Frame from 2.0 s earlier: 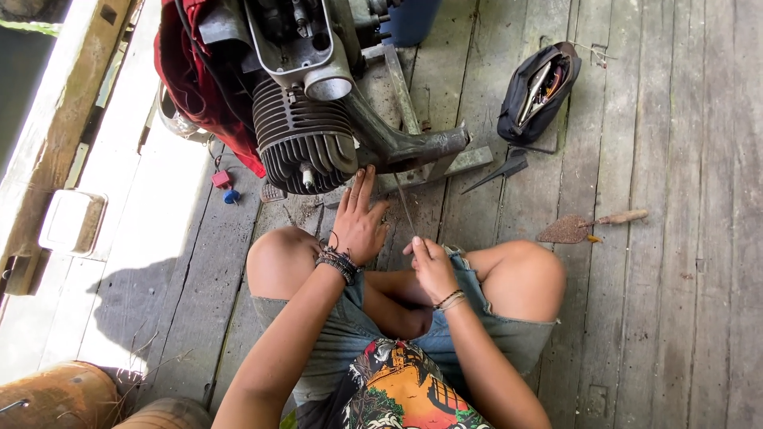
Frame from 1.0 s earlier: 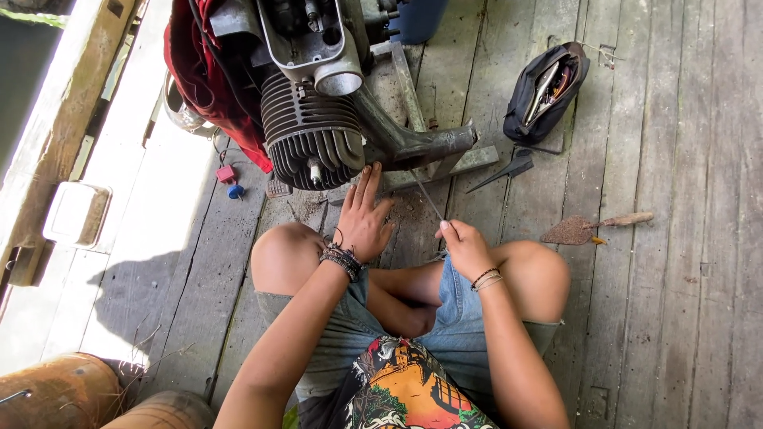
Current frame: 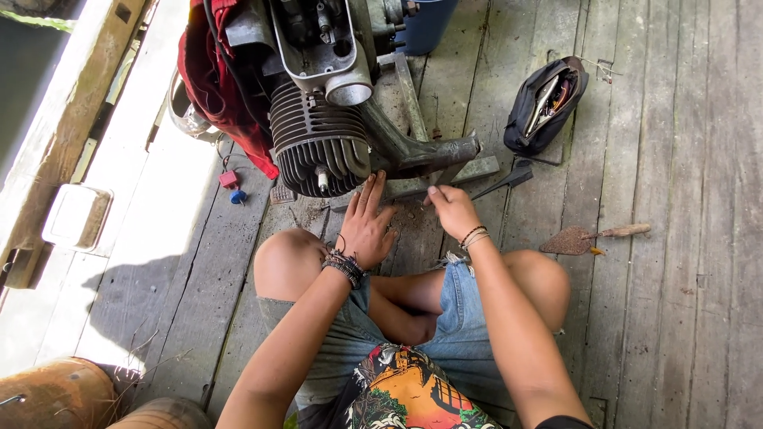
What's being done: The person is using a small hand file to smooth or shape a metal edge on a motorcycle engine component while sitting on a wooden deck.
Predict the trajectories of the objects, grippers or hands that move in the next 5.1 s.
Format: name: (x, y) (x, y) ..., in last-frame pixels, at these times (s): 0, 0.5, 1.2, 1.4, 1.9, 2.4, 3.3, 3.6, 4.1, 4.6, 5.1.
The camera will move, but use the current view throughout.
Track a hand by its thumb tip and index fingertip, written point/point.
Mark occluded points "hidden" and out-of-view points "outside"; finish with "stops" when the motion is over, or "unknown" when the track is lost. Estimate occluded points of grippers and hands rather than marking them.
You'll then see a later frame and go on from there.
thin metal hand file: (428, 184) (423, 185) (414, 187) (424, 188) (427, 189) (430, 194) (430, 208) (433, 215) (436, 207) (434, 200) (424, 194)
right hand: (432, 191)/(428, 206) (433, 191)/(429, 208) (421, 197)/(416, 215) (429, 195)/(425, 211) (433, 197)/(425, 211) (440, 205)/(433, 222) (449, 237)/(440, 253) (452, 244)/(443, 260) (448, 233)/(438, 247) (446, 229)/(438, 243) (437, 208)/(428, 223)

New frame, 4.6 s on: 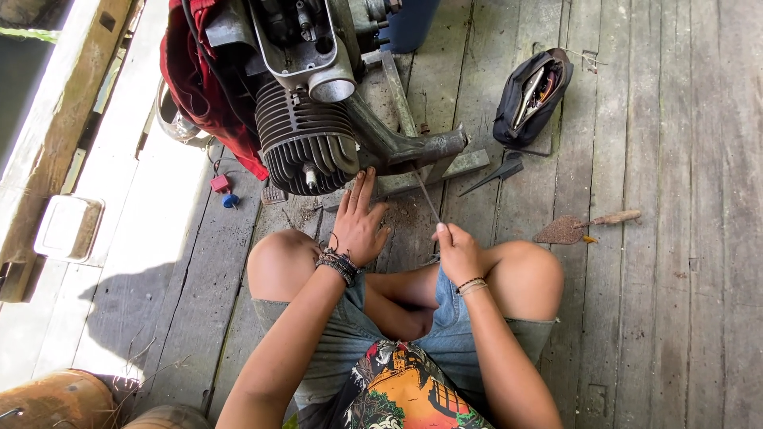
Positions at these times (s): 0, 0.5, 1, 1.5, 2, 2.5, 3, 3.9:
thin metal hand file: (428, 199) (417, 193) (418, 172) (420, 173) (431, 174) (417, 178) (414, 178) (425, 171)
right hand: (441, 227)/(434, 241) (431, 206)/(423, 222) (428, 175)/(428, 190) (429, 173)/(428, 193) (442, 178)/(445, 197) (426, 185)/(427, 205) (423, 185)/(425, 204) (439, 179)/(443, 196)

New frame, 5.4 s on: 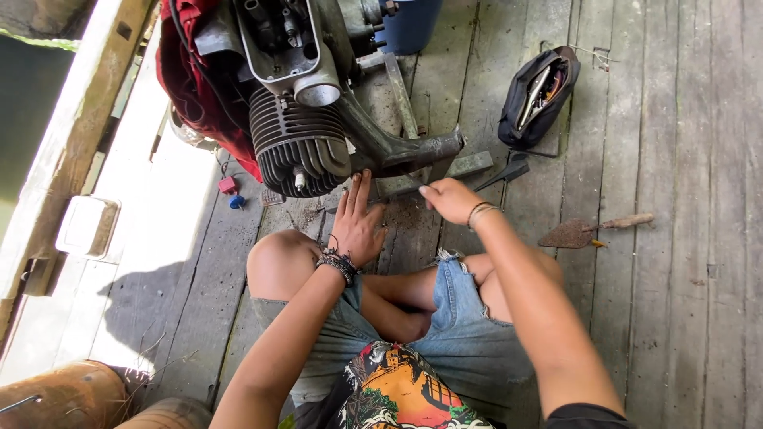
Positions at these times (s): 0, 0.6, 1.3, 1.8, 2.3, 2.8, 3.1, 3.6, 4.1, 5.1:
thin metal hand file: (415, 184) (404, 187) (398, 198) (399, 194) (398, 202) (398, 199) (393, 210) (394, 207) (399, 205) (416, 209)
right hand: (425, 191)/(431, 212) (410, 197)/(412, 220) (406, 207)/(398, 227) (406, 203)/(401, 225) (407, 212)/(397, 234) (407, 211)/(398, 232) (399, 229)/(388, 249) (399, 229)/(387, 250) (405, 225)/(395, 246) (427, 240)/(419, 257)

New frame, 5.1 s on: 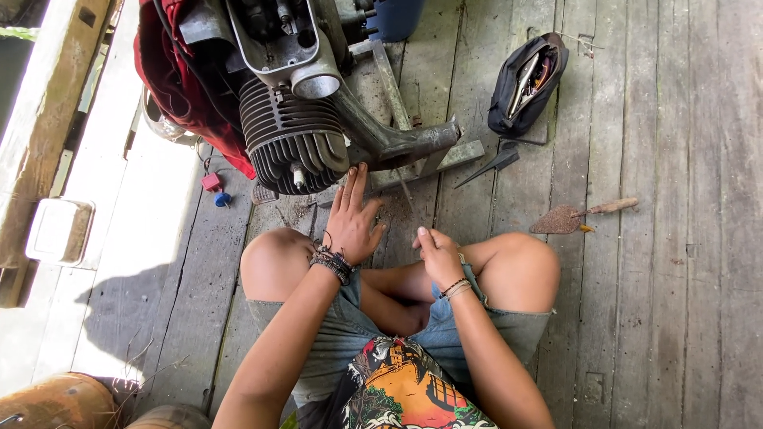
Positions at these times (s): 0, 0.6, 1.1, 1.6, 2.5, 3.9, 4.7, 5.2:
thin metal hand file: (410, 201) (406, 195) (403, 198) (403, 195) (409, 193) (416, 200) (410, 186) (400, 176)
right hand: (423, 232)/(415, 249) (418, 222)/(410, 239) (418, 223)/(410, 241) (419, 217)/(414, 236) (422, 209)/(415, 228) (428, 226)/(418, 244) (420, 201)/(414, 217) (407, 187)/(407, 205)

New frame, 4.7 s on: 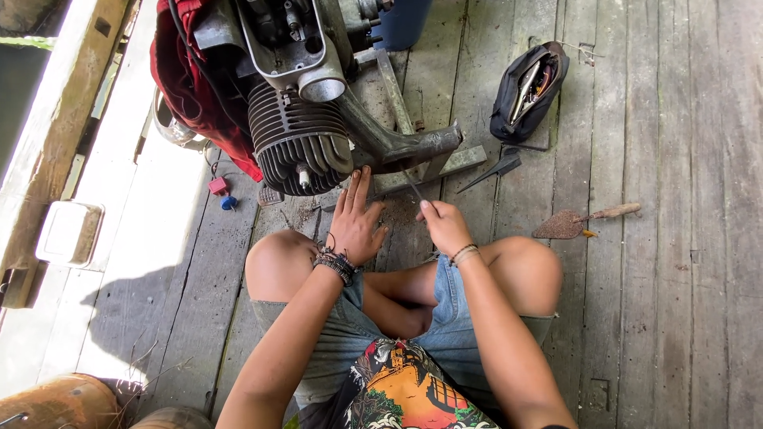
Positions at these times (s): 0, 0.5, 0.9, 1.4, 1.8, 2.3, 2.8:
right hand: (424, 204)/(418, 220) (411, 190)/(411, 208) (425, 183)/(426, 198) (417, 189)/(415, 204) (410, 180)/(408, 194) (406, 181)/(407, 195) (410, 179)/(415, 190)

